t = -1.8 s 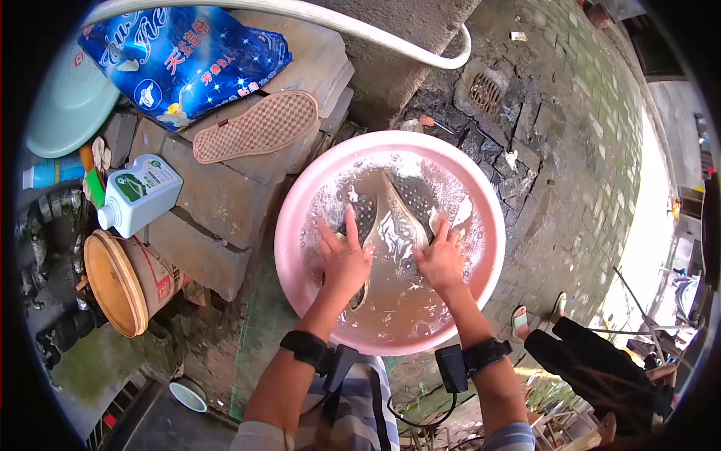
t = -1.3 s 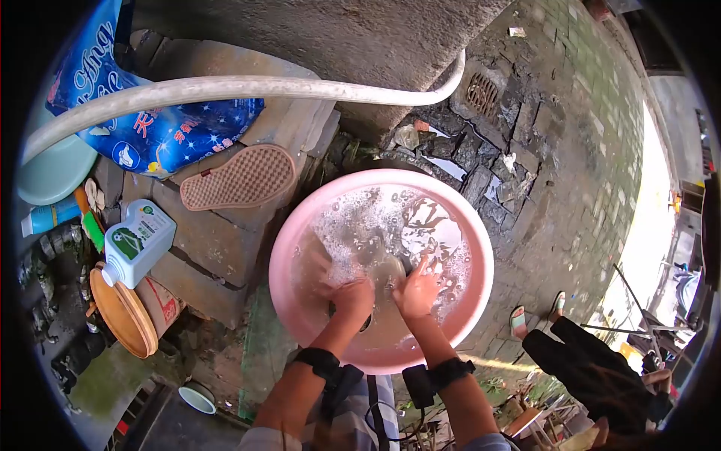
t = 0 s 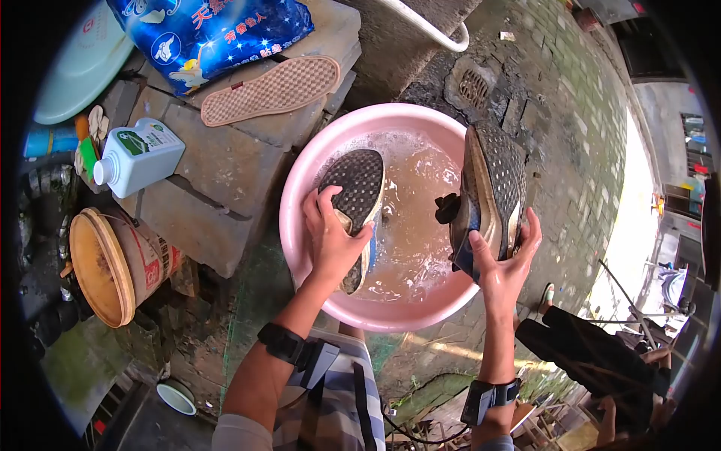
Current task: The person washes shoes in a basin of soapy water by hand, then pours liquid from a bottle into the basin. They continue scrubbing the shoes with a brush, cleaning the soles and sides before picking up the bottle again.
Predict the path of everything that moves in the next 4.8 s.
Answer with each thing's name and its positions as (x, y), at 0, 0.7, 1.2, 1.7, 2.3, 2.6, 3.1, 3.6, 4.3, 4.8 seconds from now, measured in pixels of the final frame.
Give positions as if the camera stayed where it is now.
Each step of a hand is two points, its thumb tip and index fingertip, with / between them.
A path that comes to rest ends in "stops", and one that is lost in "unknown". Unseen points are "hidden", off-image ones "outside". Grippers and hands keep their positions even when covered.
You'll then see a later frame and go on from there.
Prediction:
blue and gray sneaker with black sole: (351, 214) (358, 206) (363, 223) (360, 226) (352, 212) (362, 203) (362, 207) (367, 208) (358, 231) (371, 230)
blue and gray sneaker with black sole: (489, 197) (428, 204) (415, 203) (402, 208) (441, 213) (456, 211) (462, 203) (425, 196) (423, 207) (432, 191)
left hand: (366, 223)/(335, 188) (367, 221)/(343, 180) (373, 228)/(342, 187) (371, 232)/(339, 188) (360, 216)/(319, 183) (378, 227)/(346, 182) (374, 226)/(348, 179) (377, 225)/(365, 178) (373, 220)/(361, 175) (393, 220)/(363, 177)
right hand: (476, 235)/(529, 210) (426, 223)/(449, 205) (412, 242)/(436, 209) (402, 231)/(430, 217) (446, 225)/(463, 210) (455, 235)/(485, 217) (464, 236)/(499, 212) (428, 225)/(451, 204) (425, 227)/(456, 204) (434, 224)/(457, 194)

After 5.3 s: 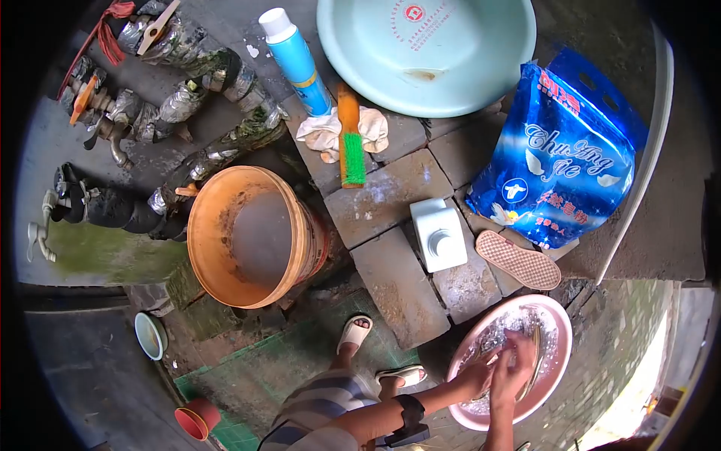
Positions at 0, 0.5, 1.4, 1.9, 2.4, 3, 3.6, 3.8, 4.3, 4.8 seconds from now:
light blue bleach bottle: (301, 70) (301, 70) (301, 70) (303, 67) (287, 63) (434, 353) (480, 450) stops
white bottle cap: (276, 24) (276, 24) (276, 24) (278, 23) (273, 4) (486, 347) outside outside outside outside
right hand: (507, 347)/(507, 336) (340, 202)/(364, 195) (349, 221)/(367, 212) (282, 90)/(321, 67) (267, 69)/(299, 56) (408, 384)/(452, 333) outside/(486, 443) outside/(487, 449) stops

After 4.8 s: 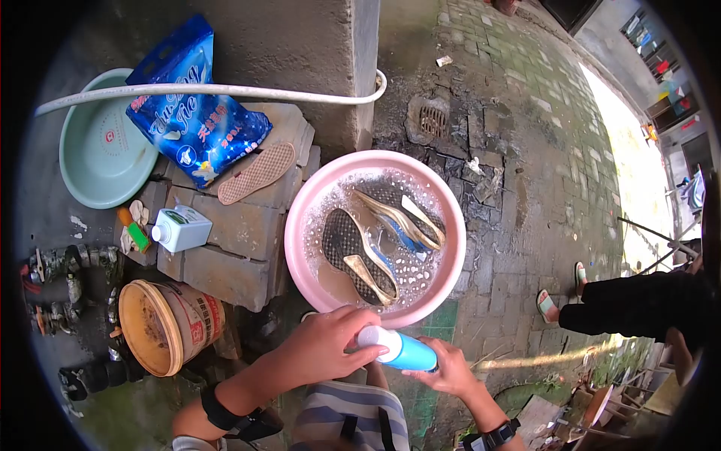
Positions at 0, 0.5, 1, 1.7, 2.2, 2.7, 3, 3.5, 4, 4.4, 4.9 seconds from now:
light blue bleach bottle: (410, 353) (424, 357) (427, 355) (441, 351) (433, 341) (430, 342) (430, 342) (429, 342) (431, 342) (432, 342) (419, 342)
white bottle cap: (377, 342) (404, 353) (421, 362) (398, 322) (353, 306) (339, 303) (339, 302) (344, 301) (350, 301) stops
left hand: (380, 351)/(373, 332) (396, 367)/(415, 343) (405, 367)/(424, 338) (384, 333)/(376, 303) (348, 314)/(345, 303) (336, 310)/(336, 302) (335, 310)/(336, 302) (341, 308)/(342, 301) (346, 309)/(346, 301) (347, 309)/(347, 301) (352, 308)/(353, 302)
right hand: (406, 374)/(417, 341) (418, 378)/(428, 345) (420, 376)/(431, 344) (436, 371)/(451, 340) (432, 356)/(442, 328) (430, 356)/(439, 332) (431, 355)/(439, 333) (431, 354)/(436, 334) (433, 353)/(437, 335) (434, 353)/(438, 335) (420, 362)/(428, 337)

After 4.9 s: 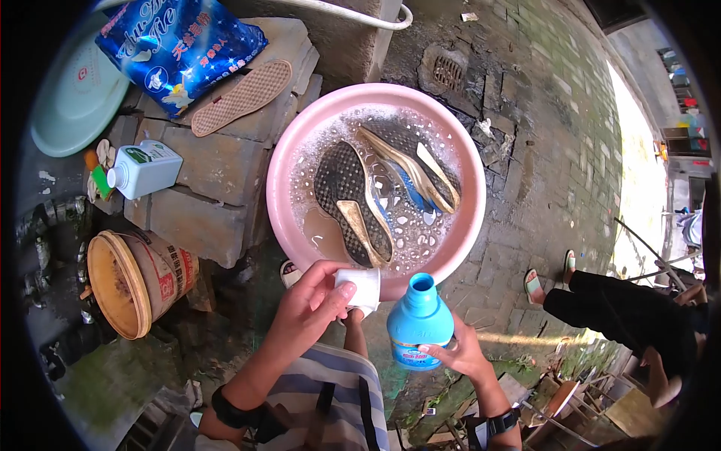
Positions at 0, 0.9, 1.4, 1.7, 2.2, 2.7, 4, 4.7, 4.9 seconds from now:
light blue bleach bottle: (420, 325) (209, 319) (130, 286) (109, 319) (91, 300) (76, 334) (72, 288) (47, 212) (42, 189)
white bottle cap: (358, 289) (89, 308) (60, 284) (41, 298) hidden hidden hidden hidden hidden
left hand: (351, 288)/(352, 275) (126, 332)/(121, 310) (81, 299)/(77, 270) (60, 318)/(58, 278) (50, 305)/(47, 282) unknown
right hand: (420, 349)/(430, 318) (213, 346)/(208, 303) (132, 311)/(128, 275) (112, 337)/(106, 301) (92, 320)/(87, 284) (74, 346)/(69, 307) (71, 302)/(67, 267) (42, 225)/(45, 194) (40, 204)/(41, 180)

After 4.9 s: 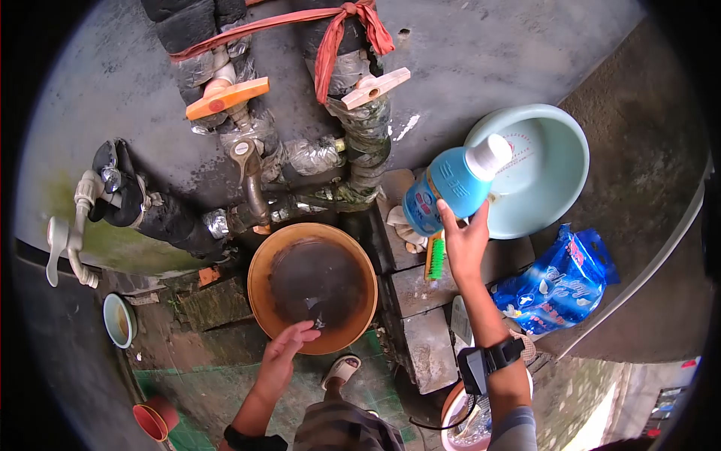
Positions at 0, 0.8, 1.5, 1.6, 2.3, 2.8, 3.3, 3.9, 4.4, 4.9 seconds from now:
blue and gray sneaker with black sole: hidden hidden (478, 396) (475, 396) (466, 403) (467, 407) (483, 400) (472, 399) stops
light blue bleach bottle: (447, 191) (414, 176) stops
white bottle cap: (490, 156) (430, 141) stops
left hand: (302, 337)/(312, 324) (398, 372)/(402, 369) (485, 416)/(472, 407) (481, 410)/(470, 407) (466, 406)/(451, 391) (471, 405)/(455, 395) (472, 410)/(479, 390) (470, 391)/(471, 384) (473, 394)/(474, 387) (468, 393)/(468, 385)
right hand: (440, 204)/(464, 196) (472, 343)/(481, 329) (462, 413)/(484, 404) (463, 416)/(481, 406) (479, 413)/(475, 410) (477, 406)/(469, 416) (483, 410)/(490, 406) (466, 409)/(471, 402) (463, 420)/(467, 413) (458, 427)/(457, 422)

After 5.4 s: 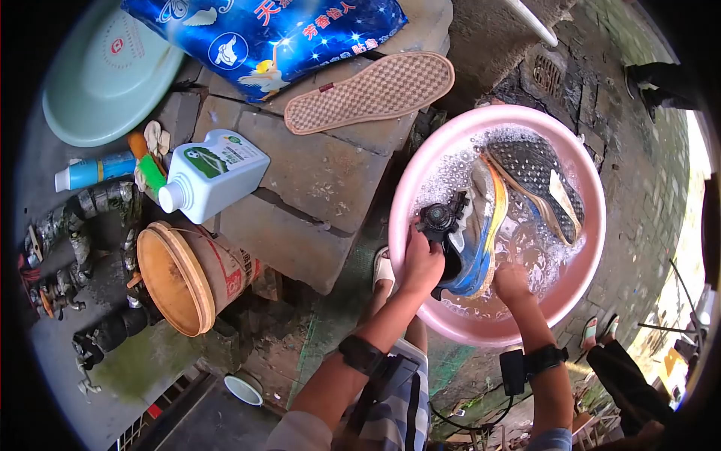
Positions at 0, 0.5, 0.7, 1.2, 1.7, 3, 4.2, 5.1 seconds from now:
small white soap piece: hidden hidden hidden (509, 276) (536, 275) hidden hidden hidden
left hand: (432, 242)/(425, 215) (442, 242)/(452, 226) (439, 236)/(455, 229) (441, 242)/(459, 236) (432, 244)/(449, 239) stops
right hand: (494, 270)/(497, 270) (501, 286)/(500, 283) (504, 281)/(499, 281) (521, 265)/(505, 269) (530, 273)/(530, 266) (516, 258)/(511, 261) stops

